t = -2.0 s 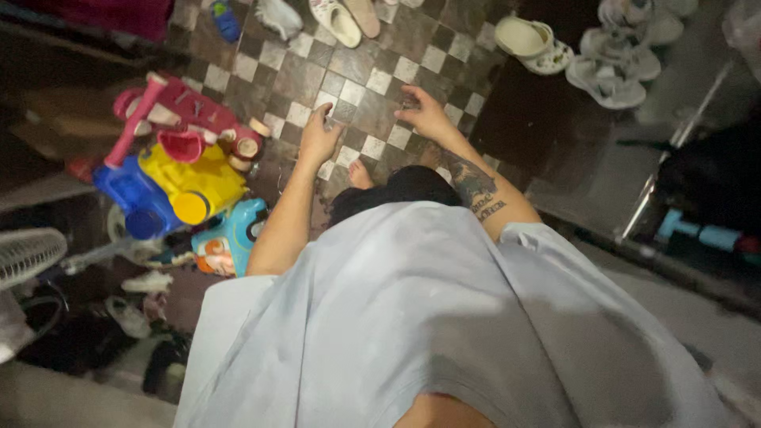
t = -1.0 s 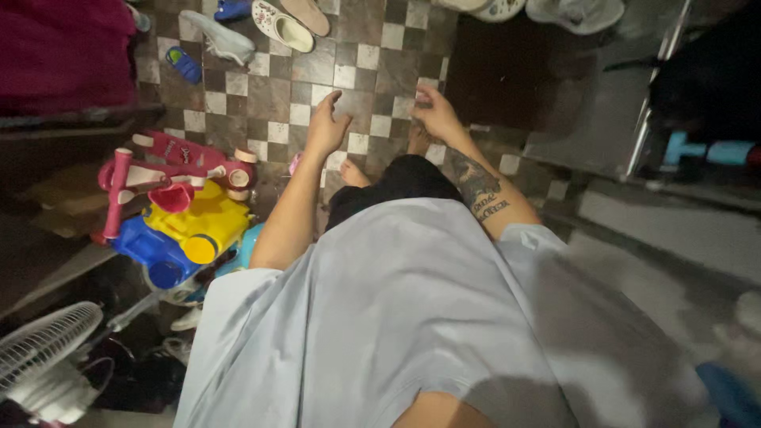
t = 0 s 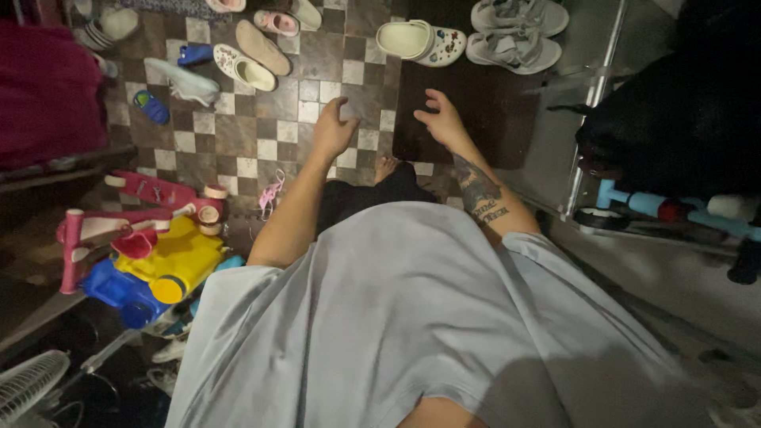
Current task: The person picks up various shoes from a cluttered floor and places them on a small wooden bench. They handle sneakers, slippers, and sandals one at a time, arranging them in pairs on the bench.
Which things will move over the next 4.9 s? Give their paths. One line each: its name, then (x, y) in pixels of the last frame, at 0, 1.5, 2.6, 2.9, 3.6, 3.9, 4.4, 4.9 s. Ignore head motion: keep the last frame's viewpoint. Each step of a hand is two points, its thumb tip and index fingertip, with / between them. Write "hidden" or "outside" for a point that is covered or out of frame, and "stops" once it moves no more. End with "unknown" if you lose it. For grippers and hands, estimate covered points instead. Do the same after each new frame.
white clog with colorful charms: (421, 43) (428, 38) (417, 79) (399, 95) (352, 43) (344, 11) (377, 17) (389, 2)
left hand: (356, 119)/(344, 98) (407, 53)/(414, 36) (400, 101)/(401, 84) (393, 115)/(394, 93) (344, 71)/(343, 49) (339, 32)/(330, 6) (374, 35)/(368, 16) (387, 21)/outside
right hand: (417, 114)/(429, 92) (416, 62)/(428, 54) (421, 97)/(435, 78) (411, 112)/(418, 95) (364, 71)/(371, 53) (350, 36)/(362, 12) (378, 21)/(386, 24) (390, 12)/(404, 3)

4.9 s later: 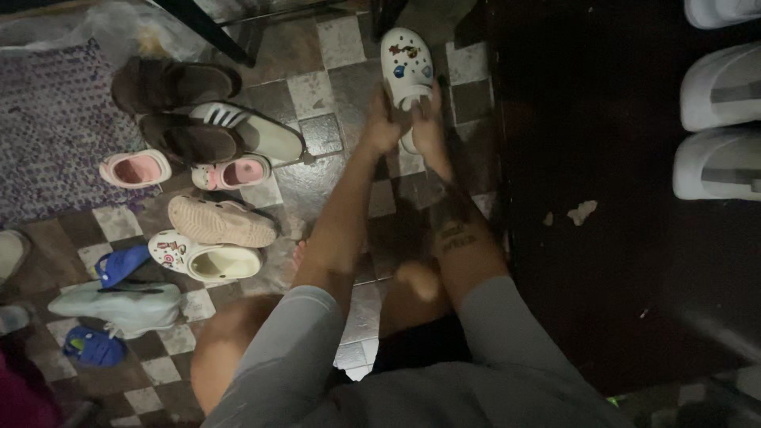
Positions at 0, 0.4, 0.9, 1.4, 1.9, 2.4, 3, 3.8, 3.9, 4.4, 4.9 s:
white clog with colorful charms: (408, 83) (410, 83) (410, 89) (412, 103) (451, 101) (474, 206) (489, 274) (497, 272) (503, 267) stops
left hand: (412, 114)/(377, 80) (408, 132)/(395, 98) (396, 157)/(397, 147) (375, 139)/(372, 125) (404, 147)/(410, 95) (420, 210)/(442, 168) (450, 250)/(484, 218) (459, 245)/(492, 220) (448, 245)/(477, 215) (382, 221)/(391, 181) (261, 217)/(233, 186)
right hand: (414, 98)/(434, 75) (414, 115)/(426, 93) (394, 135)/(398, 125) (391, 141)/(395, 125) (417, 142)/(436, 122) (432, 220)/(464, 206) (449, 265)/(492, 262) (451, 270)/(487, 266) (449, 267)/(483, 262) (404, 243)/(432, 232) (312, 224)/(326, 202)

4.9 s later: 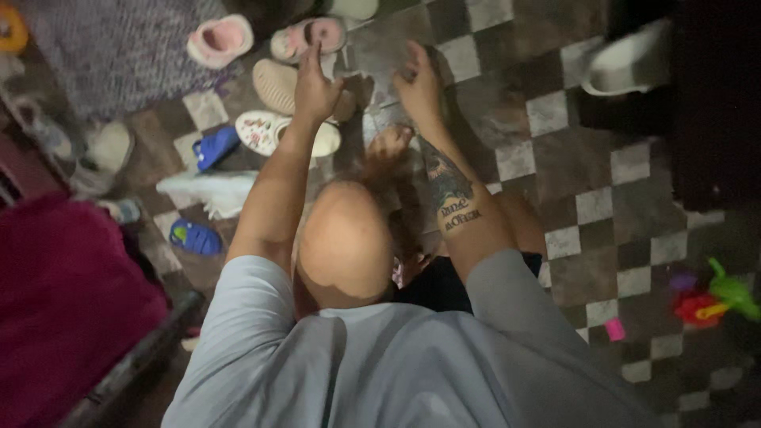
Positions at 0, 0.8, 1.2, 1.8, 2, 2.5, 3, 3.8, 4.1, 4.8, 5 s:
white clog with colorful charms: (630, 63) (630, 63) (630, 63) (630, 63) (630, 63) (630, 63) (630, 63) (624, 56) (618, 59) (653, 54) (653, 54)
white clog with pink charms: (285, 134) (282, 134) (305, 124) (429, 54) (510, 33) (586, 4) (601, 9) (600, 3) (600, 5) outside outside
left hand: (341, 79)/(314, 38) (301, 146)/(285, 134) (294, 116)/(293, 116) (429, 61)/(433, 43) (485, 60)/(484, 2) (522, 19)/outside (562, 8)/outside (562, 22)/(586, 20) (571, 19)/(592, 18) (541, 81)/(572, 46) (553, 100)/(587, 53)
right hand: (395, 73)/(411, 41) (321, 129)/(317, 108) (331, 129)/(325, 97) (434, 82)/(446, 61) (489, 70)/(509, 58) (549, 76)/(576, 65) (535, 86)/(583, 65) (545, 78)/(594, 57) (541, 86)/(587, 58) (537, 129)/(569, 112) (541, 169)/(565, 152)

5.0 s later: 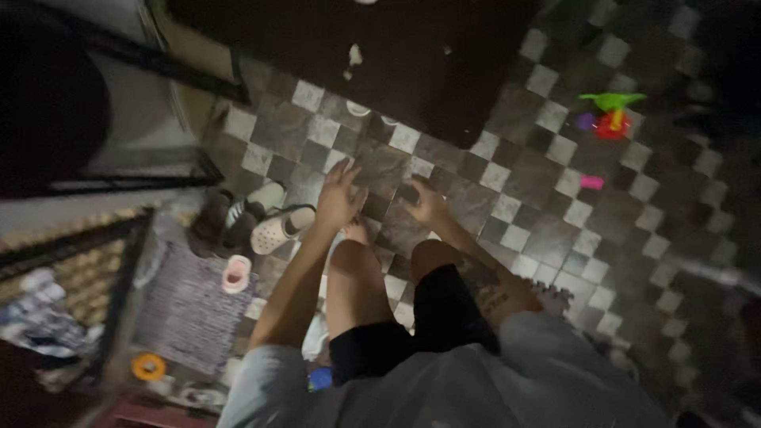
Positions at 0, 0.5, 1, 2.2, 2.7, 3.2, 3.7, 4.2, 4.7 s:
left hand: (365, 191)/(357, 167) (388, 250)/(385, 212) (590, 264)/(618, 211) (605, 314)/(636, 307) (550, 374)/(593, 385) outside outside outside outside
right hand: (401, 203)/(407, 181) (474, 244)/(494, 214) (653, 329)/(690, 311) outside outside outside outside outside outside

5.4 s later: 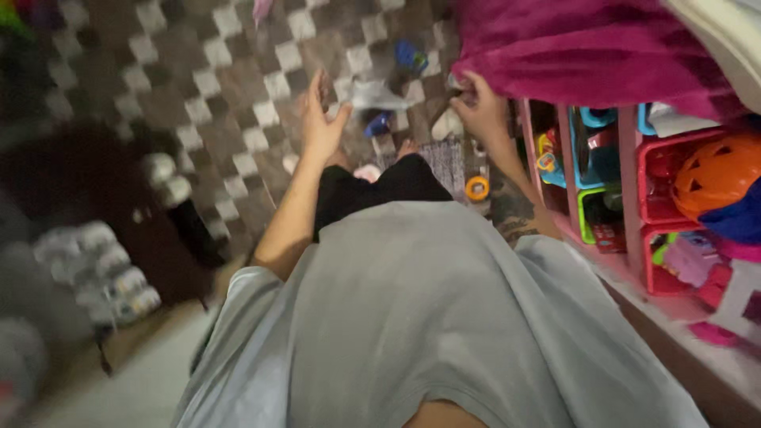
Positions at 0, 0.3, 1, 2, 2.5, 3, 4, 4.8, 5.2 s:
white lace-up sneaker: (373, 95) (373, 95) (373, 95) (373, 95) (373, 95) (373, 95) (371, 86) (366, 81) (367, 64)
left hand: (349, 107)/(318, 69) (341, 155)/(305, 134) (341, 193)/(306, 176) (413, 189)/(382, 166) (410, 187)/(378, 159) (364, 157)/(330, 133) (370, 89)/(350, 76) (364, 89)/(347, 89) (369, 97)/(342, 89)
right hand: (453, 102)/(465, 73) (450, 123)/(456, 94) (439, 163)/(440, 135) (474, 173)/(482, 146) (471, 164)/(479, 137) (414, 135)/(419, 108) (373, 86)/(376, 71) (373, 84)/(378, 63) (374, 83)/(367, 56)

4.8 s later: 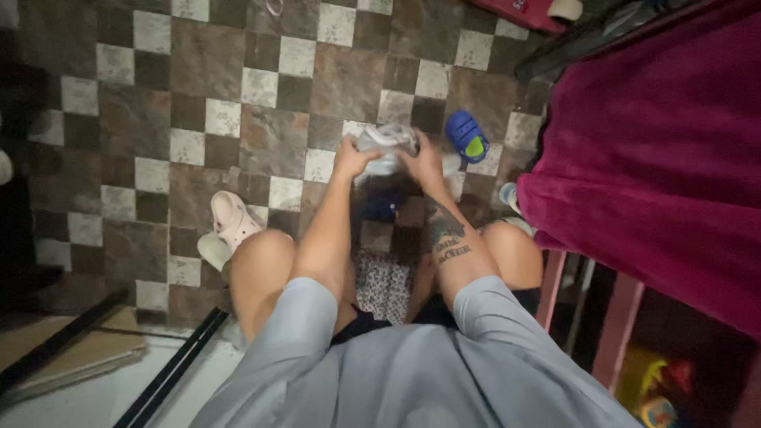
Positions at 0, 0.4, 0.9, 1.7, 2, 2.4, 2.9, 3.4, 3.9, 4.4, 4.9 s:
white lace-up sneaker: (388, 145) (415, 122) (336, 201) hidden hidden hidden hidden outside outside outside outside
left hand: (381, 154)/(355, 143) (393, 176)/(350, 141) (420, 398)/(246, 311) unknown
right hand: (397, 153)/(416, 129) (413, 159)/(423, 107) (362, 263)/(393, 169) outside outside outside outside outside outside outside outside

